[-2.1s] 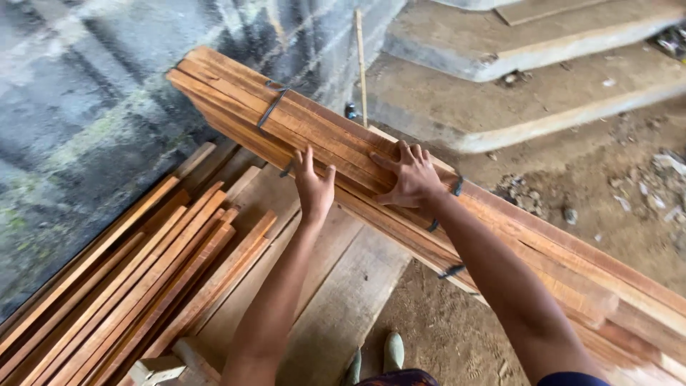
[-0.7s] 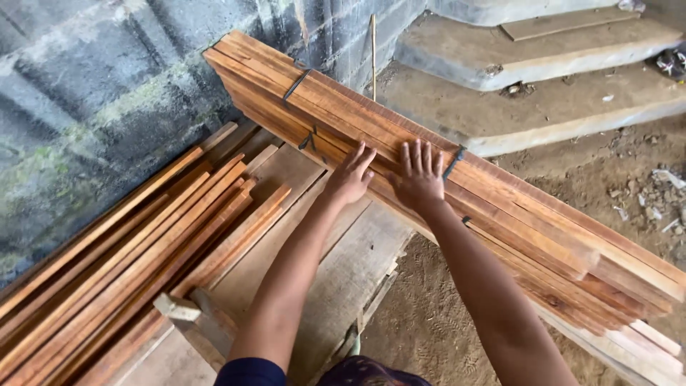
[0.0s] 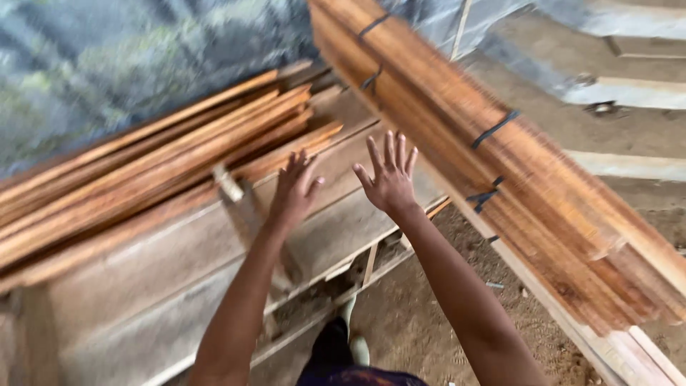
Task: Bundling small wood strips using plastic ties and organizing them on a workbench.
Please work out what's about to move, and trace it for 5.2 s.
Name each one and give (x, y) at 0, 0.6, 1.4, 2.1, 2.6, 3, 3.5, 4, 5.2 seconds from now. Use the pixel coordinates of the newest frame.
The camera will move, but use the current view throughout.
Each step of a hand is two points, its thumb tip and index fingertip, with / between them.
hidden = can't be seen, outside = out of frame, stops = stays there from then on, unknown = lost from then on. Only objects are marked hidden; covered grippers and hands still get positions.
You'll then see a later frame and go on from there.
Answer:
reddish-orange wood strip: hidden (104, 211) (104, 211) (104, 211) (104, 211) (104, 211) (105, 210) (108, 208) (127, 204)
left hand: (323, 181)/(322, 156) (144, 279)/(126, 256) (42, 331)/(29, 311) (93, 286)/(84, 274) (95, 253)/(87, 239) (89, 231)/(77, 224) (94, 234)/(71, 227) (98, 233)/(79, 231) (97, 230)/(88, 229)
right hand: (355, 168)/(370, 140) (209, 227)/(207, 195) (150, 253)/(152, 226) (166, 229)/(168, 206) (162, 201)/(162, 182) (159, 187)/(163, 167) (156, 190)/(161, 170) (153, 192)/(159, 169) (170, 178)/(187, 162)

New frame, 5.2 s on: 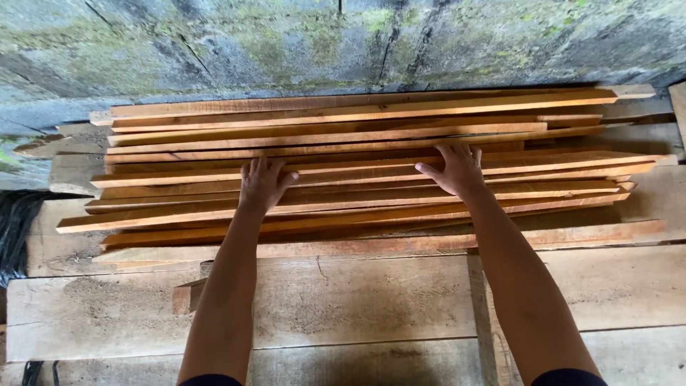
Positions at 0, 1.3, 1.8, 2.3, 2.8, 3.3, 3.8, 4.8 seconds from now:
reddish-orange wood strip: (354, 175) (367, 247) (369, 313) (363, 288) (363, 281) (370, 286) (365, 291) (353, 284)
left hand: (295, 178)/(281, 165) (258, 242)/(242, 228) (288, 305)/(258, 289) (301, 291)/(277, 276) (304, 287)/(287, 269) (304, 285)/(289, 273) (303, 296)/(287, 280) (298, 282)/(283, 269)
right hand: (417, 167)/(435, 150) (470, 235)/(502, 217) (462, 299)/(488, 276) (440, 285)/(455, 265) (435, 285)/(448, 262) (440, 290)/(452, 271) (428, 289)/(439, 272) (420, 284)/(429, 267)

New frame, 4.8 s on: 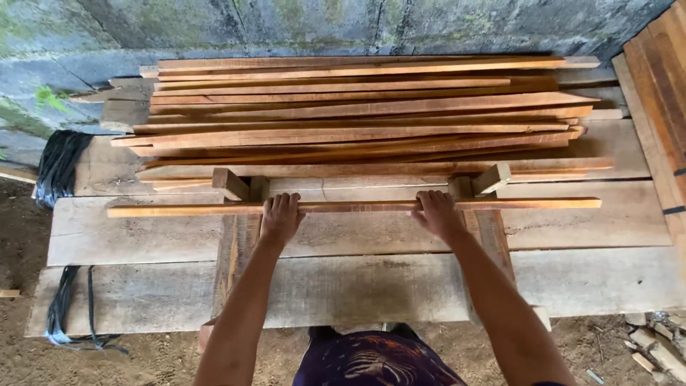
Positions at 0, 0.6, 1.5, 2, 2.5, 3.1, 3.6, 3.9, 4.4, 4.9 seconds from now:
pale brown wood strip with a split end: (345, 134) (345, 134) (345, 134) (345, 134) (345, 134) (347, 135) (349, 134) (350, 140) (349, 142) (350, 167)
left hand: (308, 213)/(297, 200) (310, 214)/(300, 199) (318, 204)/(310, 209) (300, 196)/(291, 204) (297, 197)/(292, 203) (291, 151)/(288, 137) (299, 149)/(287, 139) (292, 156)/(285, 137) (286, 157)/(272, 139) (292, 178)/(282, 160)
right hand: (413, 215)/(419, 199) (405, 209)/(414, 196) (351, 203)/(361, 207) (424, 193)/(433, 191) (430, 183)/(433, 189) (416, 143)/(421, 127) (409, 140)/(417, 129) (414, 149)/(417, 131) (427, 149)/(436, 135) (438, 172)/(444, 150)

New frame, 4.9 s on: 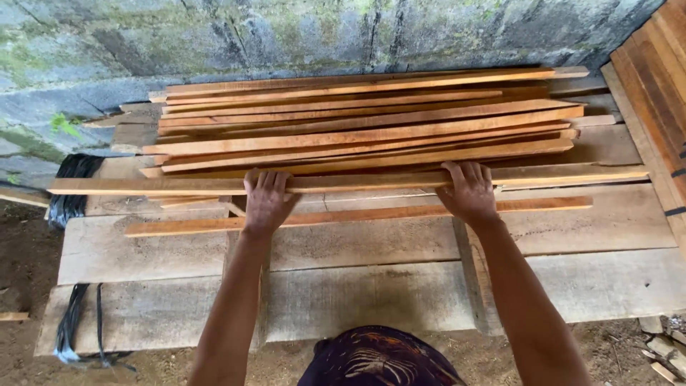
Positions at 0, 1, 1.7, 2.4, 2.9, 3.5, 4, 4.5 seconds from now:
pale brown wood strip with a split end: (354, 182) (359, 218) (360, 219) (359, 243) (360, 234) (360, 238) (358, 231) (353, 224)
left hand: (298, 194)/(288, 177) (300, 226)/(300, 211) (305, 233)/(295, 219) (293, 253)/(294, 234) (291, 250)/(284, 216) (312, 252)/(296, 228) (304, 246)/(304, 219) (302, 229)/(298, 213)
right hand: (441, 185)/(445, 164) (423, 221)/(426, 205) (417, 227)/(426, 212) (421, 247)/(420, 229) (419, 240)/(425, 209) (405, 249)/(415, 220) (405, 234)/(412, 212) (410, 225)/(415, 208)

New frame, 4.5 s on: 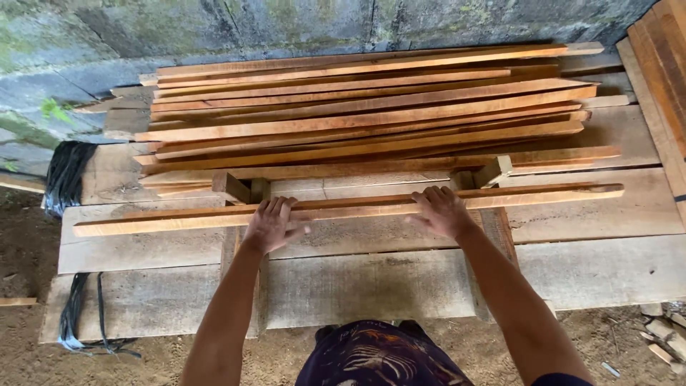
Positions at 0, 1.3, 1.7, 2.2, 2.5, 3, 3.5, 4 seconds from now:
left hand: (300, 216)/(296, 200) (331, 231)/(319, 219) (321, 198)/(311, 215) (321, 202)/(313, 213) (305, 187)/(303, 190) (295, 180)/(290, 167) (288, 176)/(280, 160) (285, 166)/(266, 147)
right hand: (411, 212)/(416, 194) (397, 232)/(415, 220) (404, 189)/(414, 207) (400, 195)/(414, 209) (407, 182)/(414, 184) (419, 172)/(418, 156) (428, 164)/(430, 150) (421, 158)/(438, 133)

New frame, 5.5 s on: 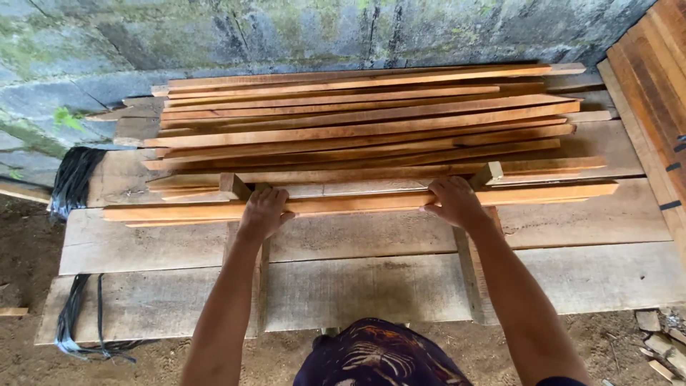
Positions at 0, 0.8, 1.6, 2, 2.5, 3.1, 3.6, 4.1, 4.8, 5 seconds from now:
golden-orange wood strip: (361, 200) (357, 205) (358, 222) (359, 219) (355, 220) (356, 221) (350, 221) (355, 209) (350, 205) (351, 204)
left hand: (292, 212)/(281, 198) (296, 217)/(279, 206) (323, 236)/(318, 219) (325, 235)/(319, 218) (307, 237)/(298, 220) (316, 226)/(303, 223) (334, 214)/(312, 233) (327, 200)/(308, 223) (321, 196)/(303, 219) (320, 196)/(303, 217)
right hand: (428, 207)/(432, 188) (419, 215)/(427, 195) (380, 231)/(382, 217) (378, 232)/(385, 219) (382, 235)/(391, 221) (381, 232)/(391, 219) (375, 235)/(383, 221) (408, 193)/(432, 211) stops

